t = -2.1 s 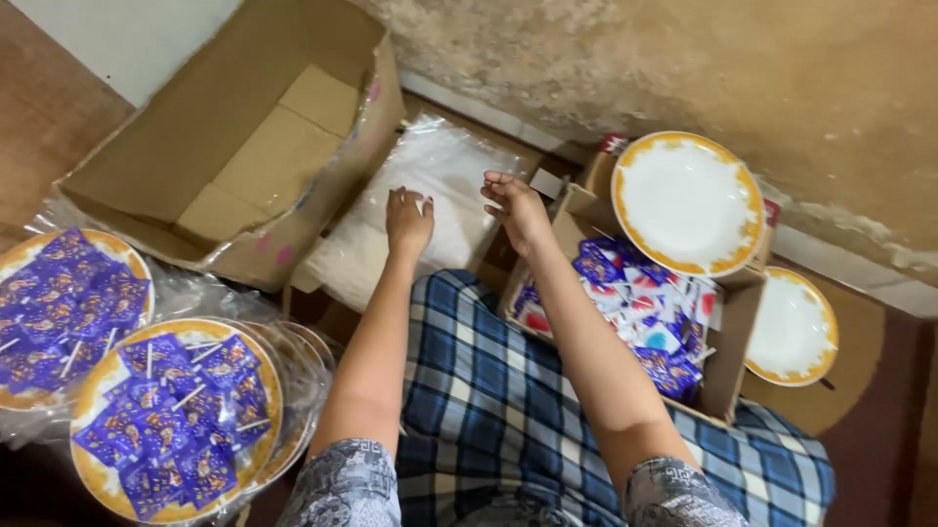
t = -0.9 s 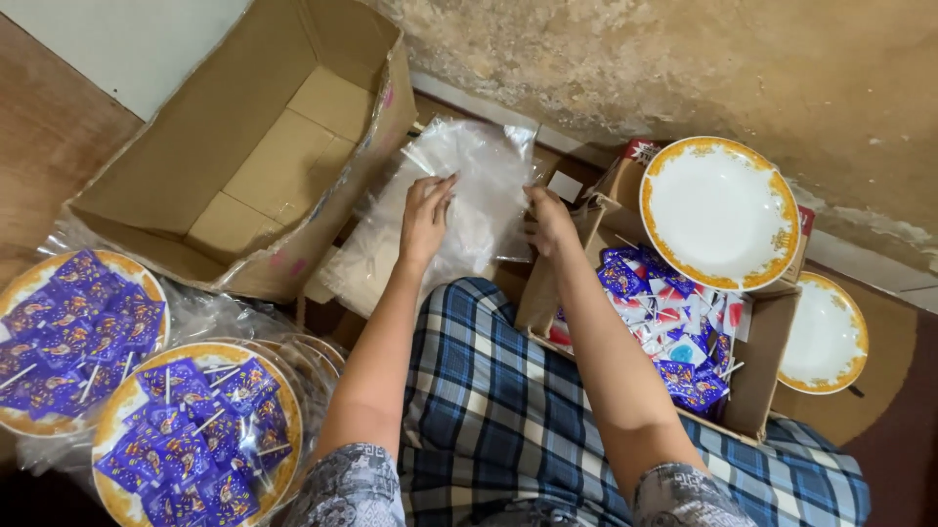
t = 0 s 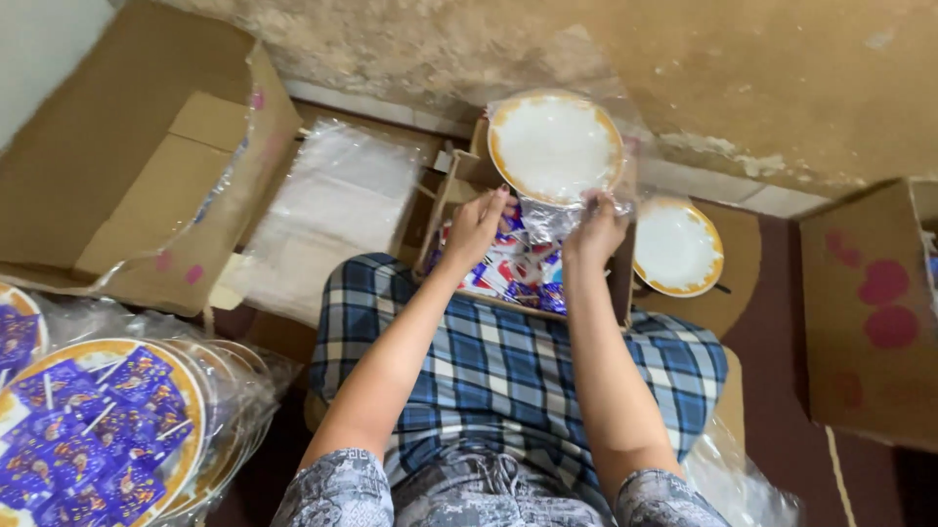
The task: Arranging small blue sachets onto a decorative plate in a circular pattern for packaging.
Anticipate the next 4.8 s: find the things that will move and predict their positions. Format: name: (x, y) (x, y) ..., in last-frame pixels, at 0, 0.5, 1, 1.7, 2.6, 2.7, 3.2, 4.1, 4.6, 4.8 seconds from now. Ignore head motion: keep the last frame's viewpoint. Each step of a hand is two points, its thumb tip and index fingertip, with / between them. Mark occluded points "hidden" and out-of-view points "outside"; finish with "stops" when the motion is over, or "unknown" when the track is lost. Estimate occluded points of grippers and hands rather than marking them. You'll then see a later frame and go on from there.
white plate with orange rim: (555, 146) (556, 148) (555, 176) (542, 248) (549, 235) (552, 232) (563, 183) (568, 165) stops
clear plastic bag: (569, 139) (542, 120) (528, 119) (533, 154) (533, 145) (537, 144) (566, 119) (584, 89) stops
left hand: (502, 188)/(514, 202) (505, 163)/(495, 148) (496, 134)/(485, 130) (508, 161)/(500, 156) (500, 210)/(505, 189) (498, 212)/(505, 191) (505, 162)/(503, 145) (508, 283)/(515, 258) (513, 255)/(522, 224) (516, 242)/(529, 200)
right hand: (599, 193)/(618, 198) (611, 189)/(622, 197) (592, 207)/(621, 195) (598, 253)/(599, 230) (601, 255)/(615, 210) (602, 254)/(618, 208) (604, 216)/(640, 185) (550, 288)/(553, 264) (560, 265)/(568, 244) (581, 241)/(598, 226)

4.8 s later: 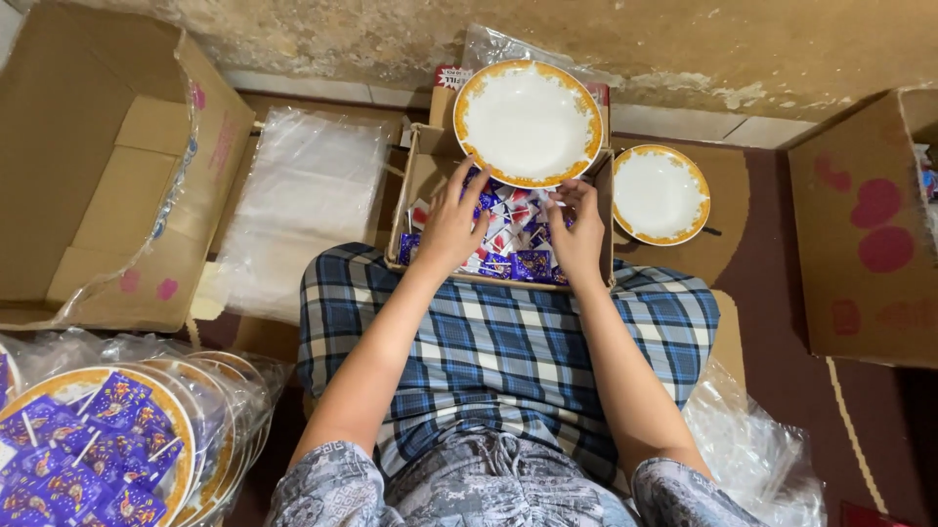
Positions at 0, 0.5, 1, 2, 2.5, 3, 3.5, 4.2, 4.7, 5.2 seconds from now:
white plate with orange rim: (528, 123) (527, 100) stops
blue lollipop sachet: hidden hidden hidden (475, 205) (474, 168) (497, 119) (508, 97) (509, 89) stops
blue lollipop sachet: hidden hidden hidden (532, 220) (523, 223) (547, 140) (531, 98) stops
blue lollipop sachet with red candy: hidden hidden hidden hidden hidden hidden hidden hidden (479, 208) (448, 181)
left hand: (484, 212)/(490, 166) (482, 196)/(493, 147) (482, 249)/(479, 219) (453, 219)/(457, 213) (448, 191)/(445, 192) (487, 135)/(478, 135) (513, 129)/(506, 127) (477, 236)/(486, 202) (477, 213)/(471, 200) (455, 194)/(431, 164)
right hand: (552, 203)/(567, 184) (558, 189)/(568, 154) (524, 252)/(523, 235) (551, 228)/(566, 198) (549, 226)/(549, 224) (561, 149)/(567, 148) (524, 144)/(518, 125) (517, 241)/(526, 207) (517, 236)/(520, 227) (519, 237)/(519, 232)

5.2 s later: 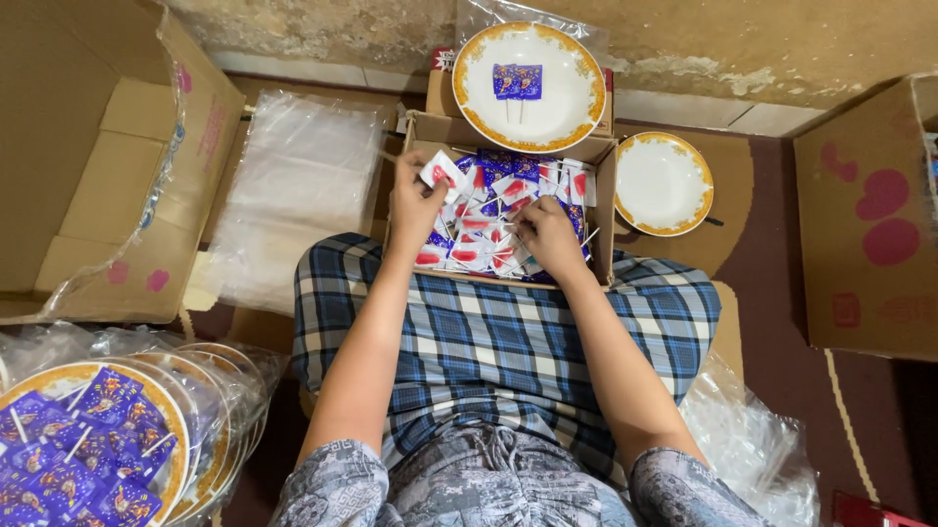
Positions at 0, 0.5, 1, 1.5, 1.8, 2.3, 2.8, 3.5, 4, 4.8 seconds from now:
blue lollipop sachet with red candy: (443, 173) (443, 134) (482, 103) (481, 85) (485, 79) (483, 77) (488, 63) (496, 74) stops
blue lollipop sachet: (506, 224) (541, 147) (560, 98) (549, 89) stops
left hand: (449, 186)/(425, 154) (450, 146)/(446, 131) (489, 101)/(483, 88) (503, 114)/(491, 112) (496, 119)/(489, 111) (457, 90)/(463, 85) (457, 98)/(473, 74) (499, 106)/(501, 102) (466, 216)/(475, 191) (456, 210)/(461, 199)
right hand: (516, 230)/(516, 224) (570, 184)/(574, 189) (565, 123)/(580, 135) (546, 117)/(550, 119) (548, 126)/(546, 125) (553, 134)/(553, 131) (553, 133)/(555, 132) (541, 121)/(537, 116) (528, 200)/(526, 198) (513, 234)/(512, 227)

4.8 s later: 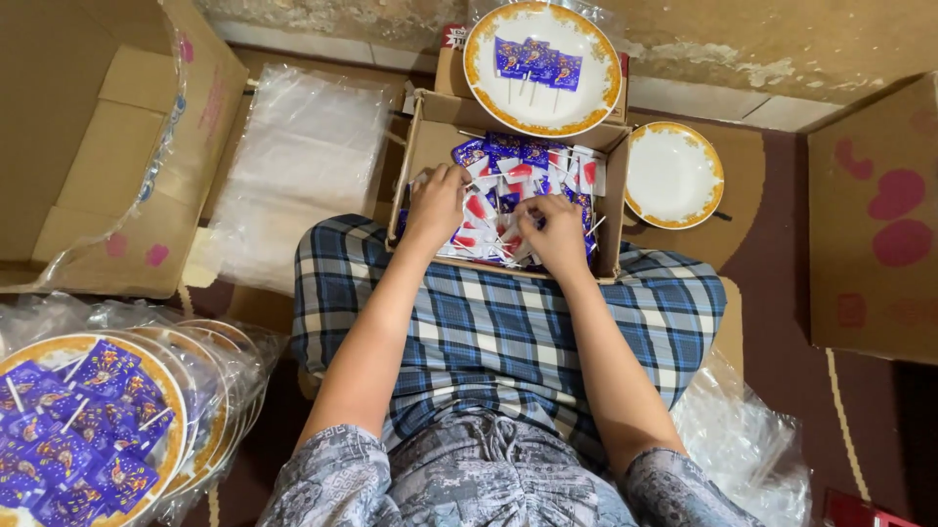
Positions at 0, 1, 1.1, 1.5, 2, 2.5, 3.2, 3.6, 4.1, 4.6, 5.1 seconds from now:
blue lollipop sachet: hidden (472, 182) (473, 180) (469, 135) (508, 77) (514, 47) stops
blue lollipop sachet: hidden (510, 199) (513, 184) (563, 132) (561, 85) (567, 31) (561, 53) stops
blue lollipop sachet with red candy: hidden hidden hidden hidden hidden hidden hidden hidden (516, 204) (529, 178) (529, 184)
left hand: (461, 192)/(468, 182) (451, 208)/(451, 197) (449, 198)/(450, 193) (434, 151)/(445, 145) (490, 89)/(484, 87) (501, 59)/(495, 56) (485, 137)/(472, 137) (469, 226)/(486, 196) (472, 209)/(472, 198) (456, 189)/(457, 179) (470, 209)/(467, 170)
right hand: (519, 219)/(519, 212) (544, 211)/(547, 208) (549, 206)/(550, 205) (575, 180)/(576, 178) (585, 110)/(587, 113) (581, 64)/(584, 67) (565, 146)/(571, 147) (540, 231)/(510, 212) (543, 203)/(542, 196) (548, 200)/(553, 197) (553, 198)/(557, 200)

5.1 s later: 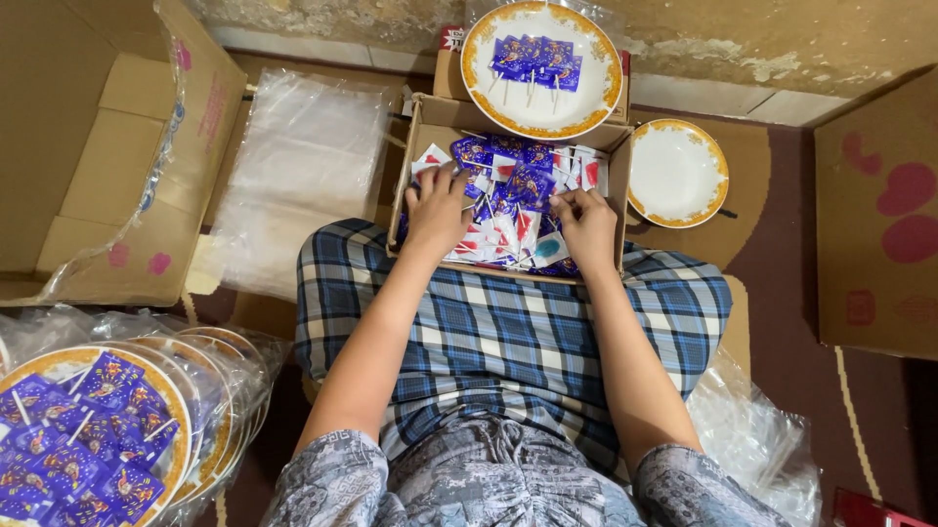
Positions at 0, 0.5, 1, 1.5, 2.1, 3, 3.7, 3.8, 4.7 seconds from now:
blue lollipop sachet with red candy: hidden (473, 207) (469, 157) (495, 86) (515, 46) (535, 39) stops
blue lollipop sachet with red candy: (529, 187) (527, 195) (558, 157) (580, 101) (587, 43) (574, 53) (577, 60) stops
left hand: (470, 212)/(467, 173) (454, 207)/(458, 201) (438, 180)/(440, 171) (475, 93)/(470, 98) (506, 81)/(491, 88) (514, 75)/(515, 69) (464, 199)/(460, 160) (457, 197)/(458, 161) (456, 172)/(459, 163)
right hand: (554, 200)/(558, 203) (552, 206)/(555, 205) (573, 187)/(575, 183) (590, 125)/(594, 127) (599, 68)/(601, 73) (571, 87)/(580, 81) (530, 214)/(523, 192) (528, 219)/(517, 186) (533, 220)/(527, 198)

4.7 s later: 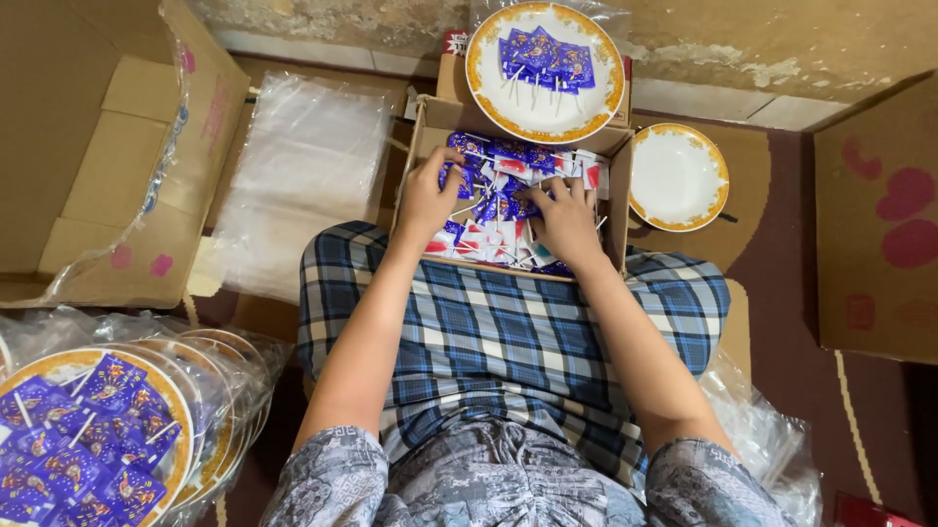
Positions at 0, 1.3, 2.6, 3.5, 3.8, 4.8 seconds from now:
blue lollipop sachet: (457, 179) (512, 109) (533, 92) stops
blue lollipop sachet: (516, 198) (578, 124) (559, 98) stops
blue lollipop sachet with red candy: hidden hidden hidden hidden (477, 225) (440, 150)
blue lollipop sachet with red candy: hidden hidden hidden hidden (519, 222) (555, 190)
left hand: (459, 171)/(463, 163) (503, 130)/(510, 95) (545, 126)/(533, 111) (480, 228)/(472, 214) (483, 235)/(479, 222) (431, 156)/(438, 139)
right hand: (536, 220)/(530, 199) (590, 139)/(588, 126) (555, 120)/(552, 112) (526, 221)/(516, 201) (516, 240)/(515, 208) (565, 191)/(568, 186)

